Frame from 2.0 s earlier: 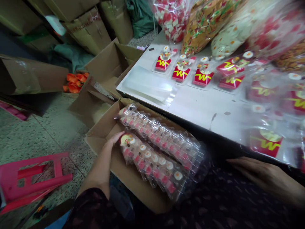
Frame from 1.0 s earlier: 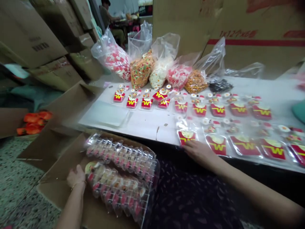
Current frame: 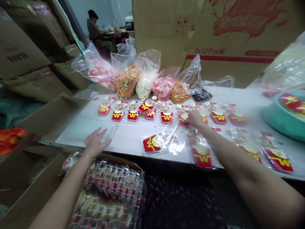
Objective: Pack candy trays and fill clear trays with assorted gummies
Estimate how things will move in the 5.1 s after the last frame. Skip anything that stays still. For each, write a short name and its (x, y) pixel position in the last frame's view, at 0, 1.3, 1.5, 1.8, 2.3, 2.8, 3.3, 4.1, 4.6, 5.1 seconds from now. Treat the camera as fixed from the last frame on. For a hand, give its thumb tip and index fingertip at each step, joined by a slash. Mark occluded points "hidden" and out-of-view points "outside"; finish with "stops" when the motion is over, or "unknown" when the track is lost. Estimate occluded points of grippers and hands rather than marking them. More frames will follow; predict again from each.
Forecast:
clear candy tray with red fries card: (160, 142) (160, 142) (160, 142) (160, 142) (158, 143) (167, 135) (161, 143) (156, 148) (153, 149) (153, 145)
clear plastic sleeve: (102, 134) (153, 163) (154, 175) (151, 189) (120, 149) (130, 143) (133, 147) (129, 149) (139, 150) (152, 146)
left hand: (109, 140)/(107, 130) (146, 144)/(145, 148) (149, 158)/(144, 142) (149, 167)/(150, 168) (121, 146)/(119, 147) (135, 141)/(135, 142) (138, 142)/(136, 138) (134, 139)/(136, 135) (141, 147)/(142, 147) (154, 143)/(154, 145)
right hand: (184, 120)/(185, 111) (166, 156)/(166, 156) (163, 158)/(164, 160) (159, 169)/(160, 170) (164, 154)/(157, 133) (170, 145)/(169, 126) (166, 156)/(161, 136) (164, 159)/(155, 138) (163, 158)/(154, 137) (166, 138)/(166, 138)

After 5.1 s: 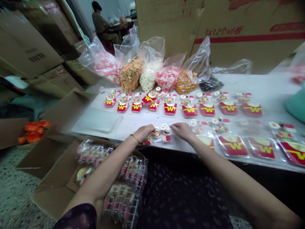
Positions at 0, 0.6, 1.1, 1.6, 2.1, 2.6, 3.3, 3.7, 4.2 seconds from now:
clear candy tray with red fries card: (155, 135) (145, 128) (141, 124) stops
clear candy tray with red fries card: (203, 137) (203, 137) (195, 137) (185, 137) (186, 135) (201, 135) (188, 140) (187, 146) (183, 143)
clear plastic sleeve: (153, 135) (149, 129) (143, 124) stops
clear plastic sleeve: hidden hidden hidden (103, 123) (101, 124) (157, 139) (154, 143) (160, 141) (166, 145)
left hand: (156, 133)/(155, 135) (168, 127)/(170, 122) (141, 129)/(145, 122) (107, 122)/(107, 123) (109, 123)/(109, 124) (172, 138)/(172, 140) (165, 133)/(166, 131) (164, 131)/(166, 130) (170, 140)/(172, 140)
right hand: (168, 129)/(168, 128) (176, 129)/(173, 130) (177, 144)/(172, 139) (194, 147)/(183, 129) (194, 144)/(187, 126) (206, 147)/(203, 126) (195, 152)/(189, 132) (196, 159)/(187, 138) (194, 155)/(184, 132)

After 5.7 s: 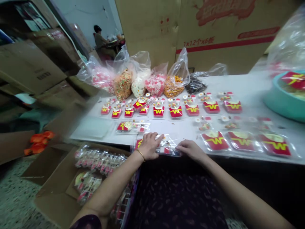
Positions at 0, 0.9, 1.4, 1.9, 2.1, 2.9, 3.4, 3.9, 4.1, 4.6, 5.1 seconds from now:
clear candy tray with red fries card: (155, 146) (129, 123) stops
clear candy tray with red fries card: (212, 135) (197, 134) (187, 133) (185, 133) (186, 134) (194, 136) (190, 139) (187, 141) (187, 141) (187, 140) (181, 140)
clear plastic sleeve: (159, 146) (131, 124) stops
clear plastic sleeve: hidden hidden (97, 129) (94, 127) (99, 134) (158, 140) (161, 137) (162, 139) (164, 139) (166, 140) (168, 140)
left hand: (156, 153)/(162, 134) (99, 127)/(95, 123) (104, 131)/(102, 130) (98, 130)/(96, 133) (104, 130)/(103, 132) (171, 136)/(171, 138) (169, 128)/(169, 130) (169, 132)/(173, 126) (173, 138)/(177, 138) (173, 139)/(180, 138) (179, 138)/(181, 141)
right hand: (174, 146)/(178, 152) (188, 143)/(186, 140) (196, 133)/(188, 126) (194, 142)/(178, 124) (195, 145)/(182, 126) (199, 148)/(195, 128) (196, 151)/(190, 131) (195, 151)/(185, 132) (195, 151)/(186, 131) (195, 151)/(186, 130) (187, 147)/(184, 126)

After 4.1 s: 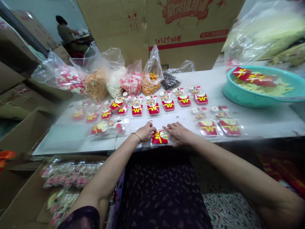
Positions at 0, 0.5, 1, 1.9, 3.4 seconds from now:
clear candy tray with red fries card: (107, 132) (107, 132) (107, 132) (107, 132) (78, 162)
clear candy tray with red fries card: (106, 127) (106, 127) (106, 127) (106, 127) (69, 158)
clear candy tray with red fries card: (164, 137) (164, 136) (158, 137) (149, 136) (80, 166)
clear plastic sleeve: (110, 132) (110, 132) (110, 132) (110, 132) (83, 163)
clear plastic sleeve: (109, 128) (109, 128) (109, 128) (109, 128) (71, 160)
clear plastic sleeve: (144, 138) (146, 138) (147, 138) (152, 136) (83, 167)
left hand: (152, 136)/(156, 135) (152, 136)/(159, 134) (157, 135)/(159, 138) (152, 126)/(153, 120) (66, 160)/(67, 157)
right hand: (173, 145)/(163, 127) (172, 145)/(164, 126) (165, 142)/(161, 123) (172, 130)/(170, 125) unknown

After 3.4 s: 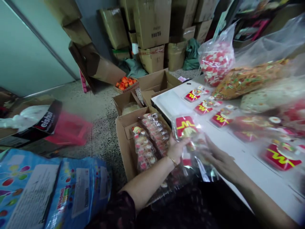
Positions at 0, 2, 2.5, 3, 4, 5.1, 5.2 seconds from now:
clear candy tray with red fries card: (191, 145) (144, 132) (144, 132) hidden hidden hidden hidden
clear candy tray with red fries card: (190, 136) (147, 128) (147, 128) hidden hidden hidden hidden
clear candy tray with red fries card: (192, 151) hidden (151, 114) hidden hidden hidden hidden
clear candy tray with red fries card: (255, 122) (255, 122) (255, 122) (255, 122) (256, 121) (303, 220) (302, 216)
clear plastic sleeve: (193, 149) (144, 132) (144, 132) hidden hidden hidden hidden
clear plastic sleeve: (192, 141) (148, 128) (148, 128) hidden hidden hidden hidden
clear plastic sleeve: (194, 155) hidden (152, 114) hidden hidden hidden hidden
clear plastic sleeve: hidden hidden hidden hidden (184, 114) (218, 157) (221, 160)

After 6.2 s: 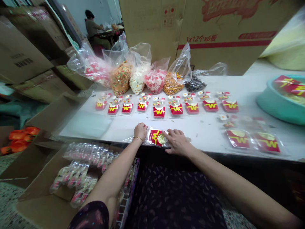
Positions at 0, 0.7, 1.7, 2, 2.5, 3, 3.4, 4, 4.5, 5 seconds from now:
clear candy tray with red fries card: (162, 139) (160, 137) (152, 136) (153, 135) (147, 134) (146, 135) (146, 135) (147, 135) (126, 124) (126, 124)
clear candy tray with red fries card: (235, 133) (235, 133) (235, 133) (235, 133) (235, 133) (235, 133) (235, 133) (235, 133) (224, 132) (213, 132)
clear plastic sleeve: (139, 138) (142, 138) (154, 137) (156, 135) (149, 135) (148, 135) (147, 135) (148, 135) (128, 125) (128, 124)
left hand: (146, 126)/(146, 129) (146, 134)/(151, 131) (174, 129)/(175, 131) (168, 125)/(169, 119) (152, 147)/(154, 130) (152, 147)/(152, 128) (152, 147)/(152, 128) (152, 146)/(152, 129) (129, 133)/(133, 123) (99, 127)/(99, 127)
right hand: (167, 150)/(162, 131) (167, 148)/(158, 129) (170, 132)/(169, 134) (178, 126)/(176, 129) (205, 140)/(200, 138) (165, 136)/(159, 134) (164, 133)/(164, 134) (167, 135)/(162, 133) unknown

